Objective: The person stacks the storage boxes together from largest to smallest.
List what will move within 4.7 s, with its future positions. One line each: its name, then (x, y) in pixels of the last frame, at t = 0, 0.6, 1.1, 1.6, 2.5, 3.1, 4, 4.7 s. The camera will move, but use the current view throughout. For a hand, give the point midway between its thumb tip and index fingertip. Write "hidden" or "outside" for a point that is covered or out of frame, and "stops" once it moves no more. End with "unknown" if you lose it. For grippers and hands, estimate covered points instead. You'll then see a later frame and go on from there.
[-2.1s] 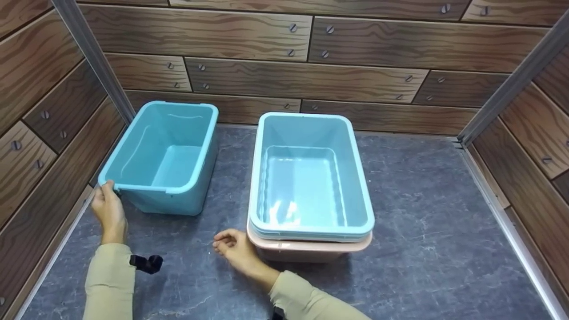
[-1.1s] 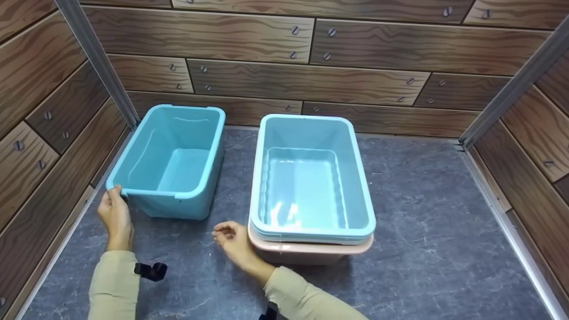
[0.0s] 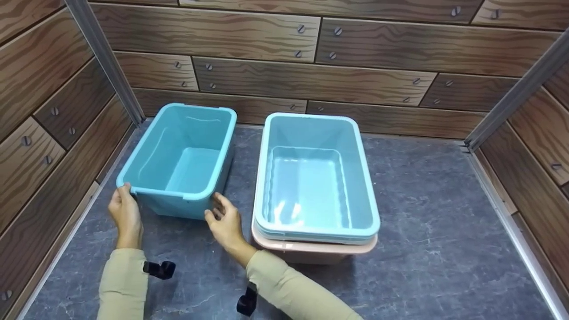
teal plastic storage box: (181, 159) (187, 161) (191, 163) (192, 165) (195, 165) (194, 169) stops
left hand: (144, 190) (148, 194) (152, 195) (153, 197) (147, 187) (149, 190) (150, 180) (151, 181)
right hand: (222, 205) (225, 208) (230, 211) (234, 212) (241, 198) (240, 202) (244, 192) (243, 193)

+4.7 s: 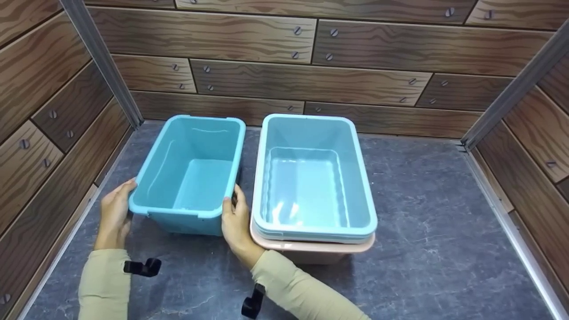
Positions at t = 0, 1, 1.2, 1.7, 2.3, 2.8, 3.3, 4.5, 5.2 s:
teal plastic storage box: (191, 172) (190, 176) (189, 176) (188, 177) (186, 173) (185, 172) (183, 172) (174, 166) (174, 163)
left hand: (149, 183) (148, 182) (148, 182) (148, 183) (146, 179) (144, 179) (142, 180) (127, 175) (125, 172)
right hand: (242, 194) (240, 195) (239, 195) (240, 195) (238, 193) (240, 192) (239, 191) (230, 185) (232, 182)

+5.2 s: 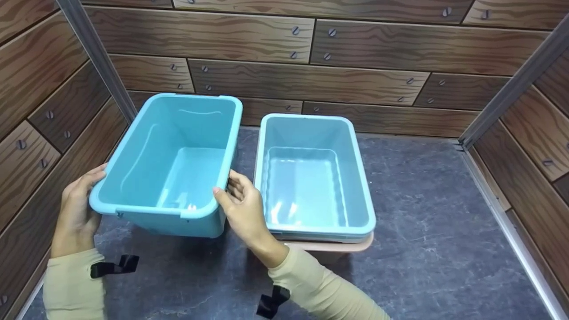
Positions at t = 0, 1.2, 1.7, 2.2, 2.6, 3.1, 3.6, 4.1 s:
teal plastic storage box: (172, 163) (175, 158) (175, 156) (175, 155) stops
right hand: (231, 182) (234, 178) (236, 176) (238, 174) (239, 173) (242, 171) stops

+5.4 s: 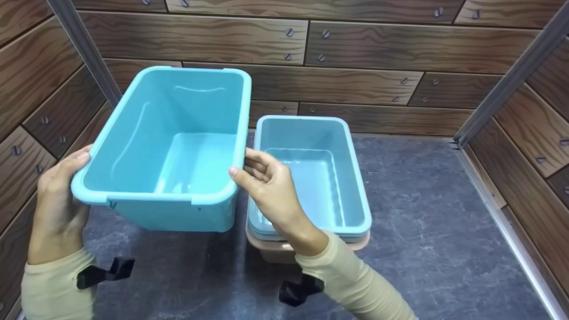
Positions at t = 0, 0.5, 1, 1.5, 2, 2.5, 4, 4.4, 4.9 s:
teal plastic storage box: (172, 147) (171, 142) (171, 139) (172, 140) (177, 138) (179, 137) (206, 137) (213, 137) (213, 137)
left hand: (108, 155) (105, 152) (105, 147) (103, 144) (108, 141) (111, 139) (143, 138) (150, 137) (155, 130)
right hand: (245, 165) (247, 160) (249, 156) (250, 155) (257, 152) (261, 149) (285, 148) (292, 147) (294, 136)

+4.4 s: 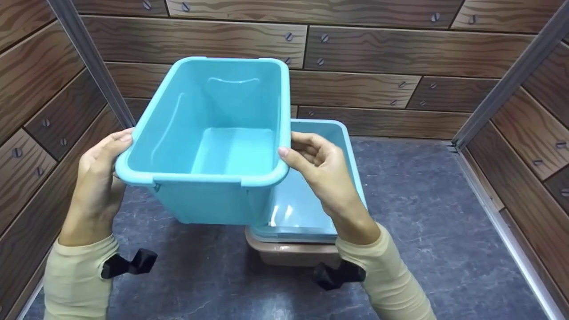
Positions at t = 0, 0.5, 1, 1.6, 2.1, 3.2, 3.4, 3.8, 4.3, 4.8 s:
teal plastic storage box: (212, 139) (213, 139) (214, 138) (225, 139) (233, 139) (249, 141) (253, 140) (260, 140) (270, 140) (280, 140)
left hand: (150, 139) (156, 132) (157, 131) (166, 132) (173, 131) (188, 132) (191, 132) (199, 131) (208, 130) (217, 131)
right hand: (291, 149) (293, 138) (293, 136) (304, 138) (312, 138) (329, 138) (332, 137) (339, 137) (348, 137) (355, 136)

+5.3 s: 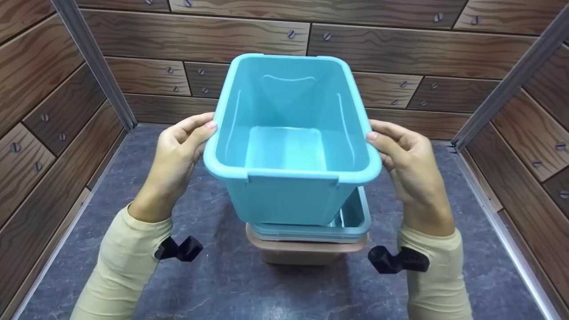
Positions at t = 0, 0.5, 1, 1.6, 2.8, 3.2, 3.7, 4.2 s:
teal plastic storage box: (292, 137) (300, 138) (309, 138) (317, 138) (321, 145) (317, 148) stops
left hand: (229, 126) (236, 127) (246, 127) (255, 128) (263, 140) (264, 146) (265, 150) (264, 155)
right hand: (369, 134) (377, 136) (387, 136) (395, 137) (394, 142) (391, 148) (389, 154) (387, 158)

